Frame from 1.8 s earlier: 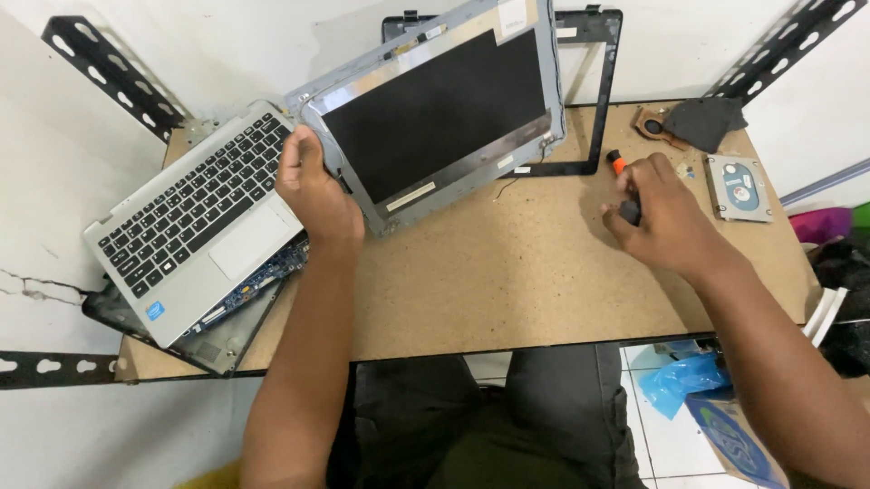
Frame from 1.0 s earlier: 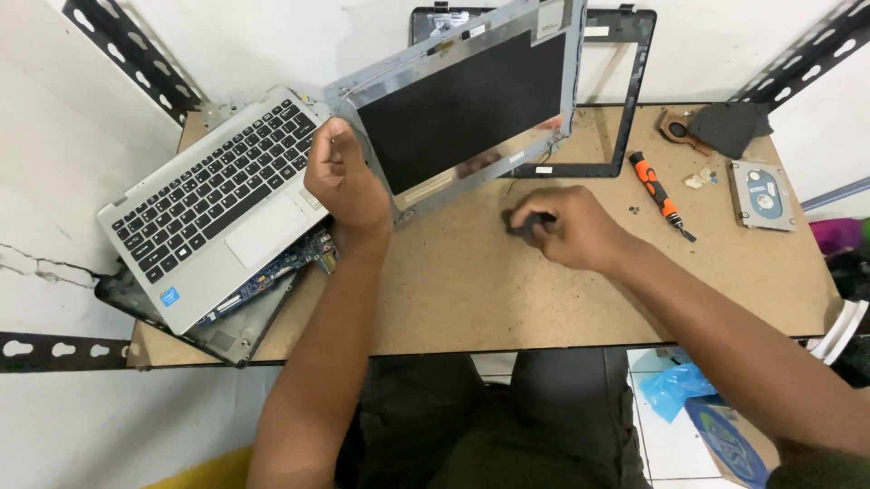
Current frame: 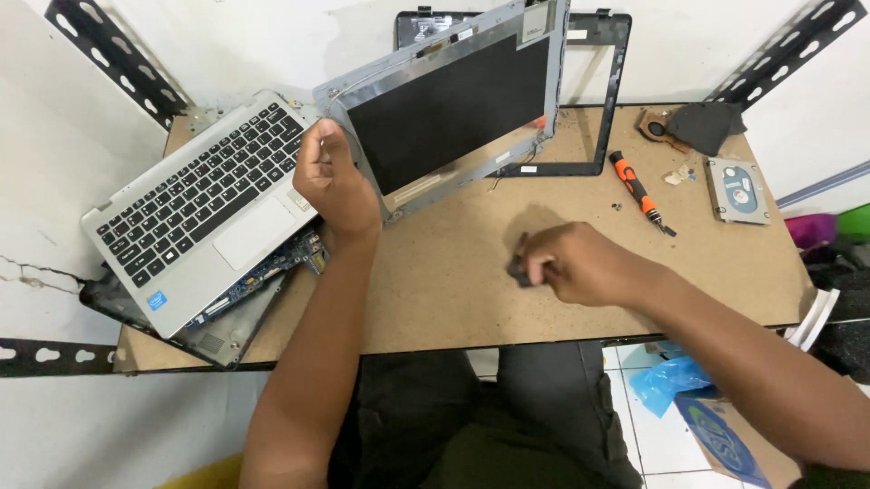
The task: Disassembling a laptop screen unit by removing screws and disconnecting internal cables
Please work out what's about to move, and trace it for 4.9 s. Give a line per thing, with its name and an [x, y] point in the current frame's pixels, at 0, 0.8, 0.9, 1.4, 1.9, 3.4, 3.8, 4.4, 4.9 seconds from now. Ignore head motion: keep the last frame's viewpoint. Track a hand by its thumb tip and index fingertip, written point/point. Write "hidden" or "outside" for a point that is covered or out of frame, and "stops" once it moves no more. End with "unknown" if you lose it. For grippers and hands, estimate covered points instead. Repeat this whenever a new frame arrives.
small dark gray wiping cloth: [521, 266] [536, 256] [577, 292] [522, 256] [438, 272] [628, 295] [506, 307] [650, 298] [613, 270]
left hand: [326, 127]/[349, 143] [327, 128]/[348, 135] [326, 129]/[348, 135] [322, 129]/[346, 141] [324, 128]/[347, 140] [319, 132]/[342, 158] [321, 129]/[347, 134] [322, 131]/[348, 143] [324, 130]/[344, 160]
right hand: [559, 268]/[543, 292] [558, 259]/[544, 266] [601, 292]/[582, 305] [542, 256]/[531, 265] [457, 276]/[454, 294] [659, 283]/[632, 309] [529, 315]/[523, 335] [685, 296]/[667, 302] [639, 269]/[618, 279]

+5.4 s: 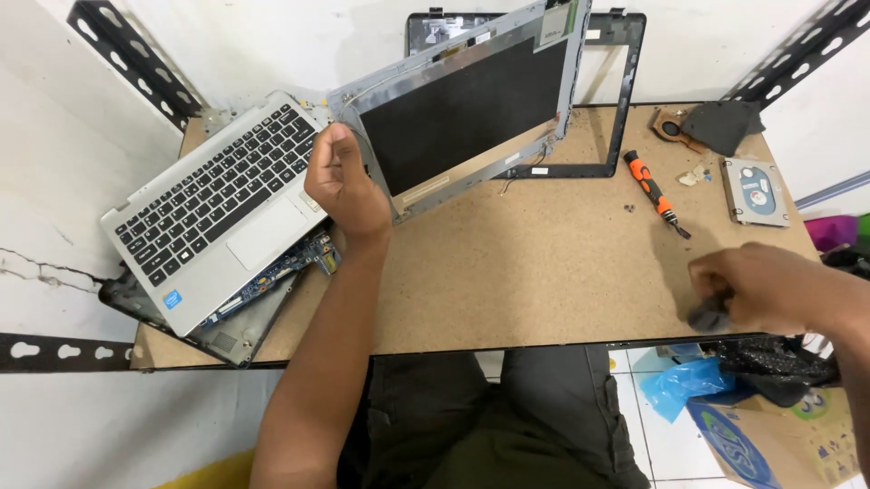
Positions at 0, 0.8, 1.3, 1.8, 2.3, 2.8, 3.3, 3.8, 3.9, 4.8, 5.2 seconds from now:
laptop screen panel in gray lid: [461, 111] [491, 124] [509, 136] [503, 138] [510, 138] [520, 139] stops
small dark gray wiping cloth: [708, 314] [562, 193] [564, 134] [488, 202] [469, 233] [449, 206] [472, 229] [523, 212] [490, 232] [507, 229] [527, 215]
left hand: [338, 130]/[362, 149] [356, 127]/[377, 149] [376, 130]/[393, 134] [373, 132]/[391, 130] [387, 136]/[400, 135] [394, 135]/[407, 136] [398, 138]/[413, 139] [394, 136]/[407, 134] [399, 133]/[411, 131] stops
right hand: [732, 316]/[726, 310] [570, 206]/[570, 187] [571, 143]/[584, 131] [497, 214]/[493, 214] [474, 239]/[463, 235] [465, 225]/[447, 226] [476, 231]/[463, 223] [514, 213]/[500, 209] [487, 231]/[476, 228] [501, 229]/[496, 225] [519, 220]/[510, 216]

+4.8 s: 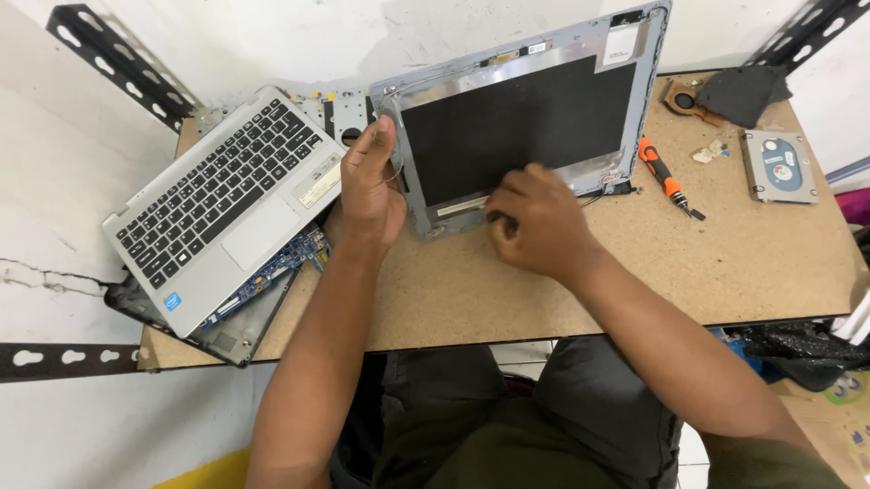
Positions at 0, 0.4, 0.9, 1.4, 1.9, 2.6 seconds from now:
small dark gray wiping cloth: [503, 220] [522, 206] [516, 216] [549, 188] [529, 205] [540, 197]
right hand: [496, 220]/[491, 216] [514, 211]/[504, 207] [509, 220]/[491, 216] [557, 196]/[537, 173] [540, 208]/[519, 199] [554, 204]/[537, 190]

